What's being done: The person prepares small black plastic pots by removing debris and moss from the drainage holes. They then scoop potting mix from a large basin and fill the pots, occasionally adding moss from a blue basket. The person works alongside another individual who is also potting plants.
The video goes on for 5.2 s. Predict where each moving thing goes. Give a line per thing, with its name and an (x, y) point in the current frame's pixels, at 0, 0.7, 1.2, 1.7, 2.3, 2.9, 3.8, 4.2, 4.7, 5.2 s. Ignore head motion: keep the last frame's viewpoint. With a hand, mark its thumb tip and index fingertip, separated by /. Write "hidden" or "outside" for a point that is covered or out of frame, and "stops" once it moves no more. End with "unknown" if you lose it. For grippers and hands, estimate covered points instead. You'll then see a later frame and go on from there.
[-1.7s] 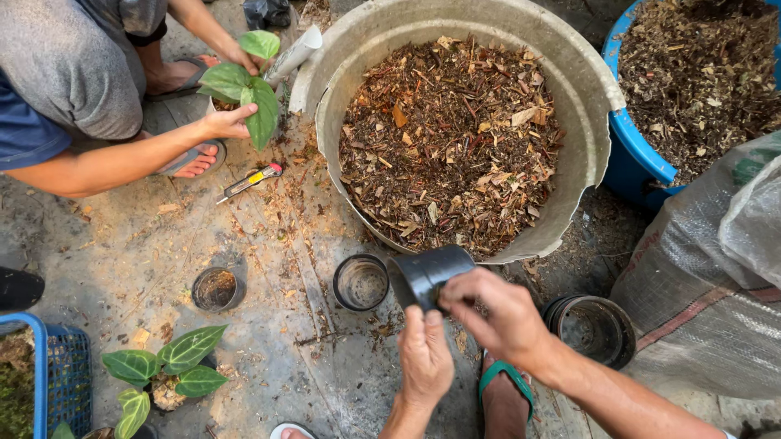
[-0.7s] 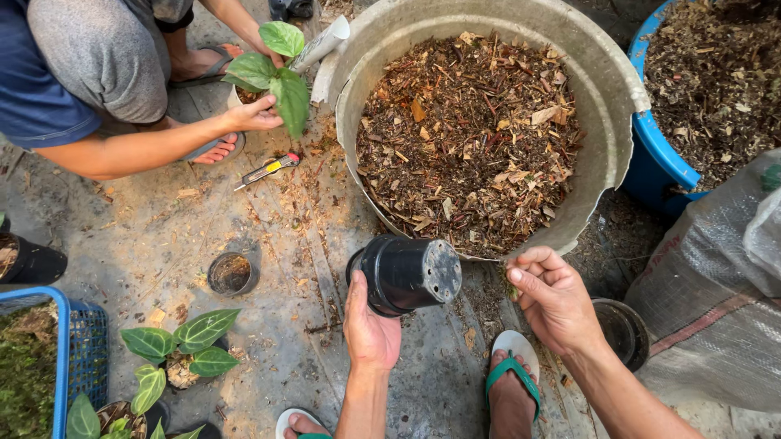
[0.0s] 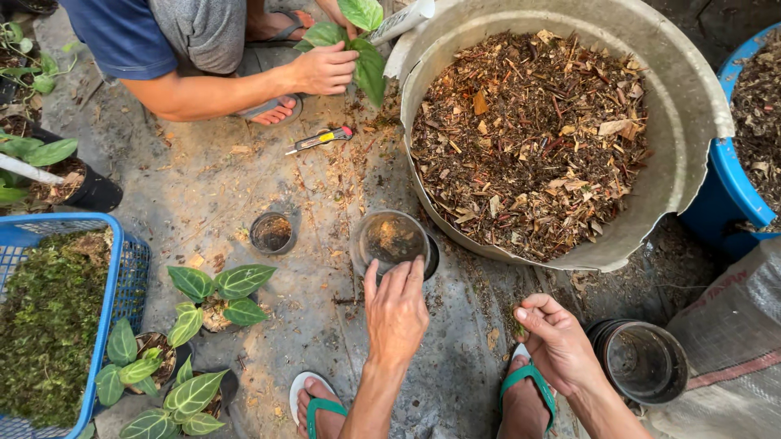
black plastic pot: (390, 245) (472, 258) (491, 242) (479, 250) (495, 202) (522, 198) (528, 202) (530, 206) (536, 207) (519, 212)
small greenish-brown mossy wad: (517, 323) (525, 249) hidden hidden (536, 238) hidden hidden hidden hidden hidden
left hand: (417, 287)/(418, 258) (453, 317)/(476, 294) (482, 298)/(461, 248) (446, 237)/(479, 225) (498, 188)/(464, 180) (524, 193)/(496, 173) (509, 194)/(518, 190) (496, 199)/(524, 207) (496, 198)/(534, 203) (487, 198)/(522, 205)
right hand: (525, 311)/(528, 303) (533, 237)/(522, 234) (535, 240)/(530, 243) (524, 250)/(517, 246) (545, 246)/(543, 228) (538, 242)/(527, 219) (527, 250)/(528, 239) (515, 243)/(526, 227) (516, 223)/(535, 209) (518, 212)/(541, 212)

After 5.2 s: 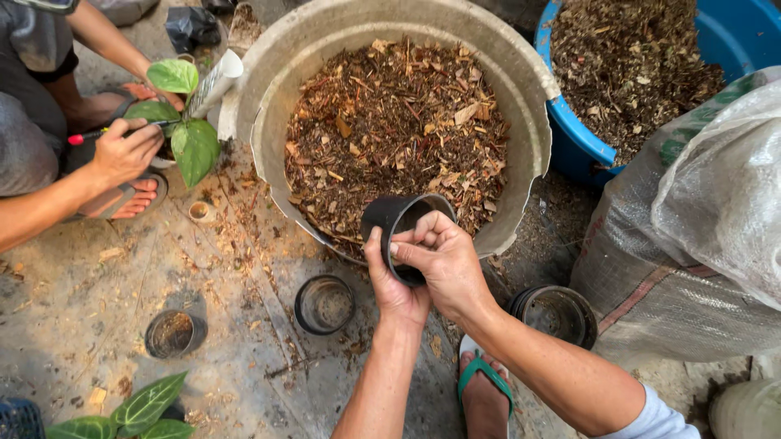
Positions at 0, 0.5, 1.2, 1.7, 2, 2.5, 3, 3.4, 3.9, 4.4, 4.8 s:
black plastic pot: (406, 232) (390, 237) (376, 237) (378, 239) (375, 235) (381, 231) (386, 232) (390, 239) (387, 241) (390, 236) (404, 230)
left hand: (370, 229)/(409, 223) (367, 229)/(384, 218) (367, 224)/(352, 229) (368, 223)/(352, 229) (372, 223)/(347, 226) (375, 227)/(352, 216) (370, 239)/(364, 220) (370, 236)/(373, 221) (379, 234)/(360, 227) (376, 240)/(360, 222) (415, 234)/(347, 213)
right hand: (399, 238)/(420, 232) (442, 217)/(455, 214) (414, 239)/(411, 227) (418, 235)/(412, 220) (410, 261)/(415, 247) (417, 240)/(417, 231) (393, 272)/(408, 258) (423, 237)/(439, 231) (434, 240)/(429, 230) (424, 259)/(431, 254) (422, 274)/(415, 255)

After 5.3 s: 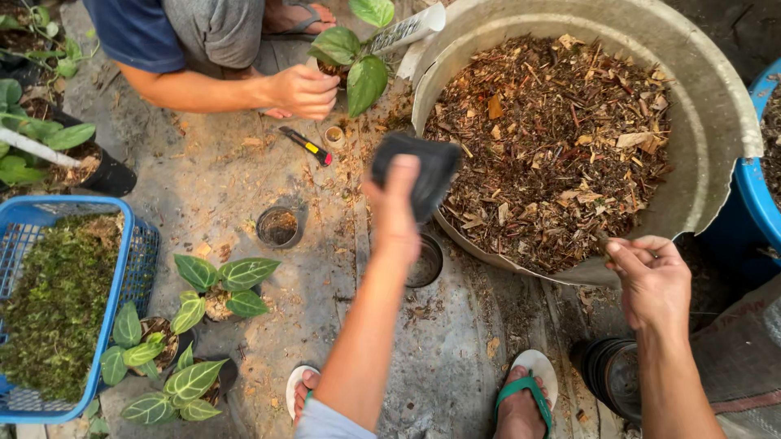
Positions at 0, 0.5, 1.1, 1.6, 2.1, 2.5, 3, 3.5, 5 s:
black plastic pot: (416, 173) (354, 267) stops
dusty gray-black plastic pot: (627, 380) (627, 380) (627, 380) (627, 380) (627, 380) (653, 378) (637, 379) (640, 380) (636, 386)
small greenish-brown mossy wad: (603, 240) (571, 269) (583, 264) (588, 271) (619, 282) hidden hidden hidden hidden
left hand: (405, 167)/(388, 158) (324, 262)/(358, 260) (313, 293)/(315, 308) (503, 273)/(492, 261) (613, 363)/(601, 346) (646, 357)/(633, 343) (637, 358)/(629, 350) (636, 360)/(629, 347) (625, 371)/(615, 369)
right hand: (617, 247)/(633, 244) (584, 269)/(593, 268) (597, 263)/(609, 258) (600, 269)/(596, 248) (646, 282)/(623, 260) (744, 370)/(728, 376) (697, 407)/(695, 425) (705, 413)/(704, 426) (705, 414)/(711, 423)

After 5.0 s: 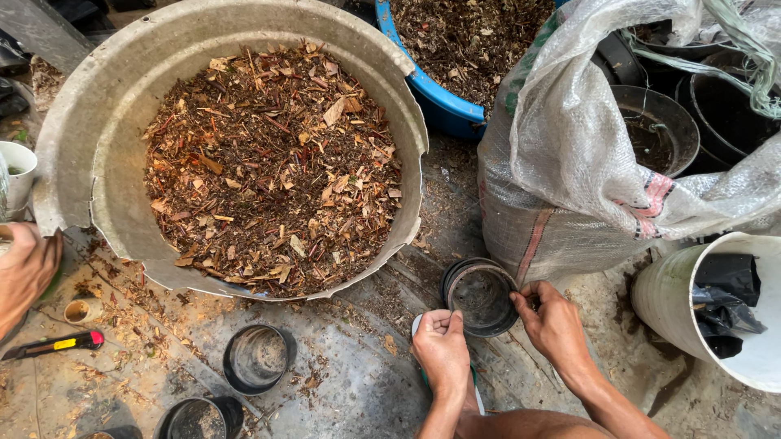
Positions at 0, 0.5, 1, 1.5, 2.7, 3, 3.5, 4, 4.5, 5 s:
dusty gray-black plastic pot: (482, 298) (490, 291) (404, 267) (356, 263) (325, 299) (331, 308) (334, 311) (319, 312) stops
left hand: (457, 312)/(452, 315) (460, 305)/(454, 294) (366, 320)/(354, 259) (309, 270)/(305, 240) (272, 313)/(274, 279) (284, 312)/(301, 292) (281, 315)/(293, 292) (261, 329)/(262, 308) (257, 328)/(276, 311) (258, 326)/(274, 310)
right hand: (515, 298)/(524, 298) (526, 286)/(532, 293) (440, 244)/(443, 247) (377, 255)/(376, 250) (345, 314)/(361, 314) (343, 284)/(346, 263) (343, 284)/(345, 279) (341, 305)/(339, 286) (335, 328)/(329, 315) (331, 314)/(315, 303)

